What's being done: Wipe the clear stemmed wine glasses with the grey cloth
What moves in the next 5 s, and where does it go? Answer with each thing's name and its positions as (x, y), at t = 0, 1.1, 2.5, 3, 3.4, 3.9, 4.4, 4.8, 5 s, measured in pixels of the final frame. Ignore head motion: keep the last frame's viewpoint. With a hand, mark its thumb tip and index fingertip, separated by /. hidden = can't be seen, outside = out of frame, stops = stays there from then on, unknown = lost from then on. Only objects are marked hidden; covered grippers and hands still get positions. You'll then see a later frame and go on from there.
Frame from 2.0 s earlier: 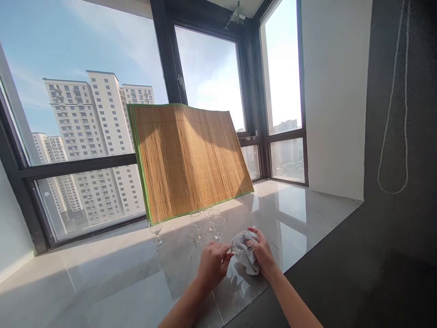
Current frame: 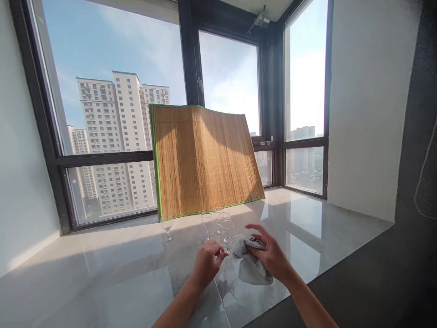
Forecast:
clear stemmed wine glass: (236, 249) (239, 249) hidden (209, 233) stops
right hand: (247, 244)/(246, 229) (254, 243)/(254, 230) (260, 249)/(259, 237) (259, 250)/(258, 239) (260, 250)/(258, 239) (259, 250)/(258, 240) (260, 250)/(258, 240) (251, 267)/(250, 238) (253, 280)/(245, 244)

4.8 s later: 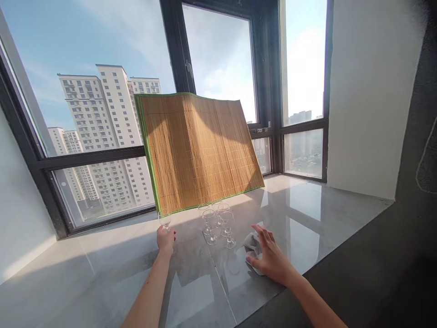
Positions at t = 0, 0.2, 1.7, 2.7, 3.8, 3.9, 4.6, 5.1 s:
grey cloth: (254, 251) (251, 254) (257, 234) (263, 233) (256, 232) (254, 229) (246, 219) (247, 218)
clear stemmed wine glass: (164, 224) (166, 224) (237, 236) (244, 242) (219, 237) (219, 236) (218, 236) (216, 240)
left hand: (174, 230)/(164, 225) (173, 230)/(167, 225) (218, 242)/(224, 242) (238, 252)/(238, 255) (225, 236)/(222, 239) (226, 236)/(223, 238) (227, 240)/(221, 239) (210, 249)/(207, 250)
right hand: (253, 257)/(251, 228) (256, 270)/(246, 235) (262, 236)/(260, 222) (261, 227)/(267, 219) (260, 231)/(262, 221) (259, 228)/(260, 218) (249, 218)/(250, 210) (249, 217)/(252, 210)

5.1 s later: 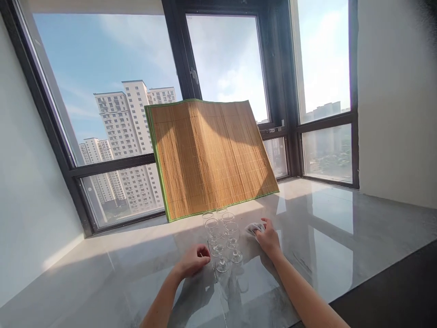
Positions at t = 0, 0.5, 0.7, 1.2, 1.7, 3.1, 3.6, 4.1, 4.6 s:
clear stemmed wine glass: (213, 234) (213, 234) (213, 234) (213, 234) (213, 234) (213, 234) (213, 234) (214, 235) (202, 238)
clear stemmed wine glass: (219, 252) (220, 250) (220, 248) (221, 248) (222, 247) (182, 233) stops
left hand: (212, 262)/(210, 262) (224, 269)/(214, 267) (228, 266)/(215, 265) (230, 264)/(219, 262) (229, 262)/(218, 270) (186, 244)/(186, 251) (206, 245)/(207, 242) (220, 253)/(220, 250) (207, 249)/(206, 254)

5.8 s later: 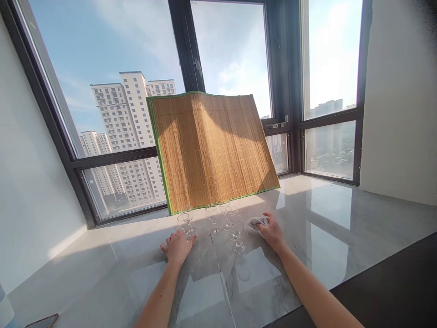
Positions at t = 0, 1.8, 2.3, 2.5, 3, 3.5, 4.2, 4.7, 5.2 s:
clear stemmed wine glass: (237, 234) (210, 233) (182, 238) (182, 240) (182, 244) stops
clear stemmed wine glass: (212, 219) (212, 219) (212, 219) (212, 219) (212, 219) (212, 220) (201, 218) (199, 218) (197, 216)
left hand: (193, 236)/(184, 236) (230, 264)/(224, 253) (197, 272)/(197, 267) unknown

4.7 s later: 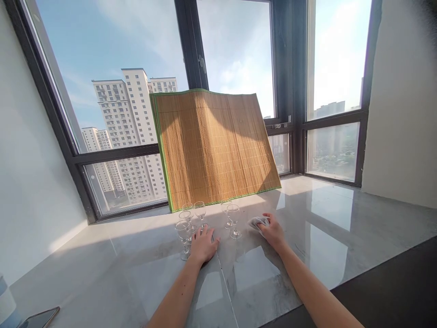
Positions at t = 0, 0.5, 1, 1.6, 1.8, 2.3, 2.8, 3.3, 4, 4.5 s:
grey cloth: (258, 223) (258, 223) (248, 225) (243, 228) (245, 227) (244, 227) (246, 217) (239, 222) (228, 229) (232, 226)
clear stemmed wine glass: (233, 222) (233, 222) (233, 223) (217, 222) (210, 221) (198, 224) stops
clear stemmed wine glass: (227, 214) (227, 214) (227, 214) (227, 214) (227, 214) (227, 214) (227, 214) (224, 215) (212, 223) (202, 230)
left hand: (219, 237)/(214, 230) (223, 239)/(218, 232) (239, 248)/(238, 234) (225, 246)/(226, 231) (218, 244)/(215, 231) (212, 246)/(208, 236) (225, 246)/(228, 243) (225, 246)/(229, 238) (218, 238)/(219, 231) (218, 241)/(207, 235)
right hand: (259, 221)/(262, 215) (258, 222)/(262, 215) (249, 226)/(250, 218) (245, 228)/(245, 221) (247, 228)/(247, 220) (247, 227)/(248, 220) (247, 217)/(249, 211) unknown

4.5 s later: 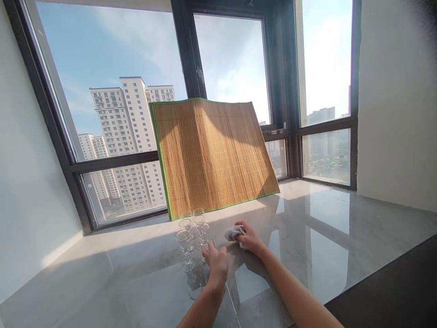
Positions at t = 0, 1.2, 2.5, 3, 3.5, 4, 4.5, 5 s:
grey cloth: (234, 233) (244, 228) (243, 229) (244, 230) (241, 231) (236, 236) (243, 224) (242, 231)
clear stemmed wine glass: (203, 239) (204, 243) (204, 237) (204, 239) (231, 233) (222, 232) (229, 240) (231, 242)
left hand: (220, 250)/(209, 243) (238, 253)/(237, 252) (210, 246)/(209, 242) (212, 246)/(208, 242) (229, 241)/(229, 238) (223, 240)/(225, 245) (224, 247)/(228, 246) (221, 248)/(224, 244)
right hand: (237, 237)/(235, 226) (246, 229)/(246, 218) (247, 230)/(247, 219) (247, 230)/(248, 219) (240, 232)/(241, 220) (237, 234)/(238, 219) (247, 226)/(247, 212) (243, 234)/(243, 222)

